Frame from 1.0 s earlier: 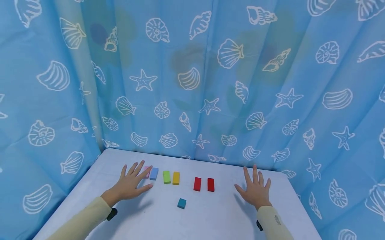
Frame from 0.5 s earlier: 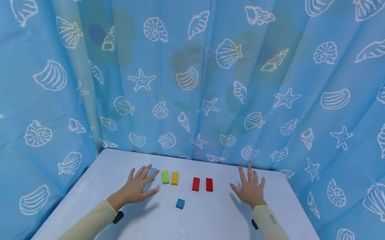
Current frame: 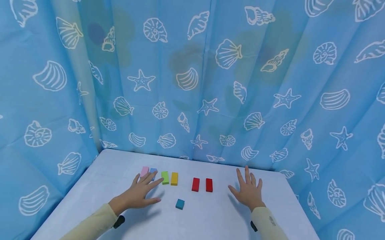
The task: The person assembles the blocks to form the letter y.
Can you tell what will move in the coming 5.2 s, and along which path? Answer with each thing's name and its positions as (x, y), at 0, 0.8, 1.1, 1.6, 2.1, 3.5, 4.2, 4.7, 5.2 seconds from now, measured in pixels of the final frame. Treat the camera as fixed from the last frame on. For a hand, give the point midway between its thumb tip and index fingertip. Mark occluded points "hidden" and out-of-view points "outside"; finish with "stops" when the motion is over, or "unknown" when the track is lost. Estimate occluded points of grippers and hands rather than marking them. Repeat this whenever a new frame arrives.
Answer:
small teal block: (180, 204) (180, 204) (180, 204) (181, 205) (182, 204) (185, 204) (188, 205) stops
red rectangular block: (196, 185) (196, 185) (196, 185) (196, 185) (196, 185) (196, 185) (196, 187) (199, 194) (205, 197)
left hand: (167, 186) (176, 194) (181, 197) (184, 201) (184, 200) (187, 201) (191, 203) stops
right hand: (235, 176) (224, 178) (220, 177) (214, 178) (210, 179) (195, 182) (196, 188) (197, 192) (205, 196)

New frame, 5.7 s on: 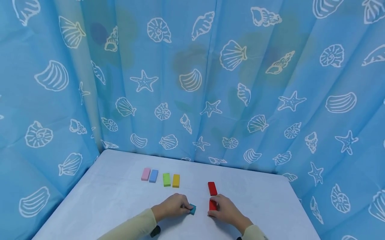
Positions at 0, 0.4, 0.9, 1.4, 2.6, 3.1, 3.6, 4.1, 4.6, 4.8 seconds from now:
small teal block: (192, 209) (193, 210) (194, 210) (194, 210) (210, 208) (213, 207) stops
red rectangular block: (213, 205) (221, 203) (218, 194) (209, 188) (215, 194) stops
red rectangular block: (212, 188) (212, 188) (212, 188) (203, 185) stops
left hand: (195, 207) (195, 207) (197, 208) (196, 207) (212, 205) (214, 203) stops
right hand: (211, 203) (218, 199) (218, 191) (209, 187) (217, 189) stops

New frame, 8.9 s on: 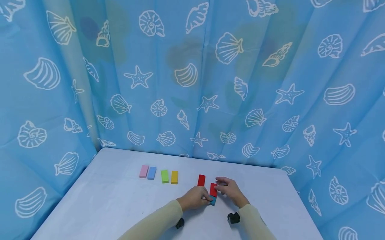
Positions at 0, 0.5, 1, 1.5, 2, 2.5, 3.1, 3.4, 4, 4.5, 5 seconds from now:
right hand: (217, 181) (217, 183) (217, 184) (217, 181) (216, 181) (217, 183) (217, 183) (217, 182) (215, 177) (209, 175) (205, 178)

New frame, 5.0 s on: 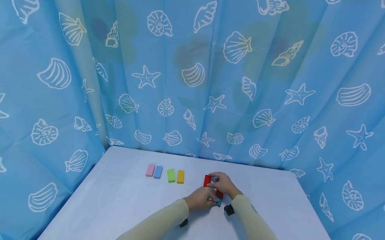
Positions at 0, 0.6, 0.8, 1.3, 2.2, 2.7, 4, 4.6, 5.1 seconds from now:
red rectangular block: (208, 181) (208, 179) (208, 178) (213, 177) (218, 177) stops
right hand: (211, 179) (210, 177) (210, 176) (215, 175) (221, 173) (224, 174) stops

